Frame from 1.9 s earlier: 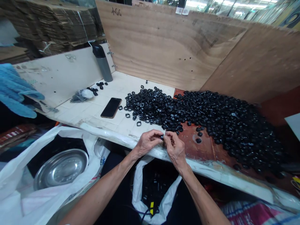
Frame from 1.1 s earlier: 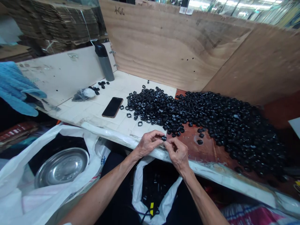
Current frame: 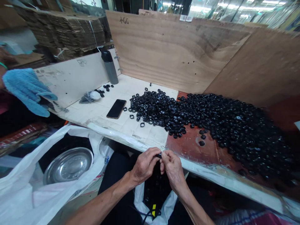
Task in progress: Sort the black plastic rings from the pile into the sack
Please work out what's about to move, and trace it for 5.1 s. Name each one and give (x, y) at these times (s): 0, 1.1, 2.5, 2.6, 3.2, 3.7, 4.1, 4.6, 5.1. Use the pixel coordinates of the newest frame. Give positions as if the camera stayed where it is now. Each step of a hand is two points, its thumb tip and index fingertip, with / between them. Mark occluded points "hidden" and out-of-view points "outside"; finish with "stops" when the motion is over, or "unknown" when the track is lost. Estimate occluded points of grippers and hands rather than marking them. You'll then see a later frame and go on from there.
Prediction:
black plastic ring: hidden hidden (172, 142) (171, 142) (170, 147) (172, 151) (170, 153) stops
left hand: (157, 159)/(162, 153) (165, 142)/(158, 128) (170, 143)/(172, 143) (171, 145)/(171, 145) (169, 150)/(167, 149) (172, 155)/(172, 148) (170, 157)/(172, 151) (167, 158)/(166, 151) (168, 159)/(167, 152)
right hand: (162, 152)/(162, 160) (177, 142)/(178, 136) (177, 142)/(176, 139) (178, 142)/(177, 139) (173, 150)/(172, 146) (175, 155)/(172, 150) (173, 152)/(171, 156) (172, 159)/(168, 156) (171, 156)/(170, 154)

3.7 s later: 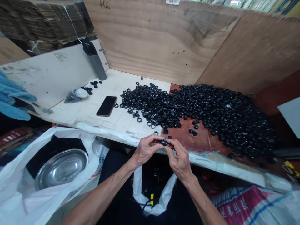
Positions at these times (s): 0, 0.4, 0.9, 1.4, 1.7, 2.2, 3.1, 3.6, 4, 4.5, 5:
black plastic ring: (164, 142) (163, 145) (159, 146) (161, 146) (162, 147) (163, 147) (161, 149) (162, 150) (162, 151) hidden hidden
left hand: (164, 146)/(164, 140) (163, 149)/(165, 143) (160, 150)/(159, 144) (161, 151)/(160, 144) (162, 151)/(161, 145) (162, 150)/(162, 145) (162, 152)/(161, 147) (161, 153)/(161, 147) (161, 154)/(161, 149) (157, 165)/(161, 156) (160, 137)/(161, 133)
right hand: (167, 146)/(165, 142) (166, 144)/(164, 148) (165, 150)/(160, 148) (163, 148)/(163, 146) (164, 148)/(163, 148) (166, 153)/(166, 156) (166, 152)/(164, 151) (165, 153)/(164, 151) (165, 156)/(163, 154) (165, 154)/(166, 162) (167, 138)/(168, 137)

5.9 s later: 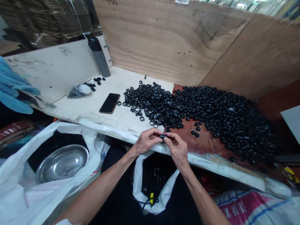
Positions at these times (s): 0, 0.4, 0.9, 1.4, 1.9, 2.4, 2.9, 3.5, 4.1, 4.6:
black plastic ring: (162, 136) (161, 137) (161, 136) (161, 137) (161, 136) (161, 137) (162, 138) (162, 137) (162, 145) (162, 148)
black plastic cap: (163, 136) (163, 137) (162, 136) (161, 137) (161, 136) (161, 137) (163, 138) (162, 137) (163, 145) (163, 148)
left hand: (163, 140)/(163, 135) (163, 140)/(162, 136) (163, 139)/(163, 136) (162, 140)/(163, 136) (161, 139)/(162, 136) (161, 139)/(163, 136) (162, 140)/(163, 138) (163, 139)/(164, 136) (160, 146)/(164, 143) (159, 151)/(163, 147)
right hand: (165, 138)/(166, 134) (164, 138)/(164, 136) (163, 138)/(163, 136) (165, 135)/(164, 133) (165, 137)/(163, 142) (165, 140)/(164, 138) (164, 141)/(164, 139) (164, 139)/(164, 137) (164, 141)/(166, 148) (165, 145)/(165, 151)

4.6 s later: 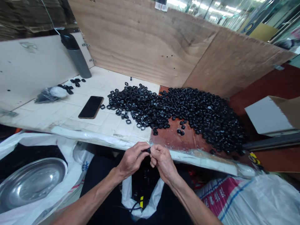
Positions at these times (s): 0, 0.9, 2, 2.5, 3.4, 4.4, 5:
left hand: (146, 153)/(150, 148) (145, 133)/(148, 131) (147, 135)/(148, 137) (147, 140)/(149, 135) (145, 141)/(148, 137) (145, 138)/(146, 133) (144, 137)/(145, 133)
right hand: (151, 147)/(152, 153) (165, 135)/(163, 133) (152, 140)/(149, 135) (152, 140)/(151, 137) (149, 141)/(148, 139) (148, 136)/(147, 136) (146, 138)/(149, 145)

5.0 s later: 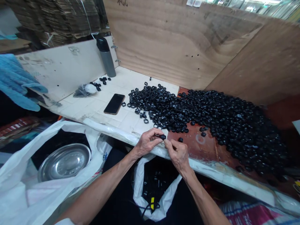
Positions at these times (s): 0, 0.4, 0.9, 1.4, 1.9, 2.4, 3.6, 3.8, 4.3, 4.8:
black plastic ring: hidden hidden hidden (160, 130) (165, 138) (166, 143) hidden hidden (167, 134) (167, 136)
left hand: (163, 140)/(164, 136) (163, 143)/(165, 139) (161, 160)/(162, 158) (161, 132)/(162, 131) (164, 142)/(163, 135) (165, 145)/(166, 142) unknown
right hand: (165, 141)/(167, 149) (167, 144)/(166, 142) (170, 153)/(171, 153) (172, 141)/(171, 140) (169, 142)/(167, 139) (170, 143)/(166, 141) unknown

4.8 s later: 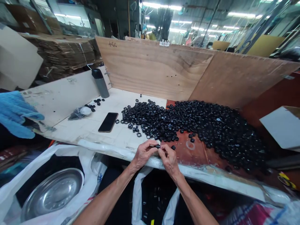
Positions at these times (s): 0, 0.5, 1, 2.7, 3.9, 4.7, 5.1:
black plastic ring: hidden (148, 137) (157, 146) (158, 147) hidden hidden (159, 146)
left hand: (158, 148)/(158, 146) (149, 140)/(149, 137) (155, 149)/(157, 144) (156, 149)/(158, 148) unknown
right hand: (160, 149)/(160, 153) (174, 150)/(171, 146) (159, 149)/(160, 146) (159, 147)/(158, 149) unknown

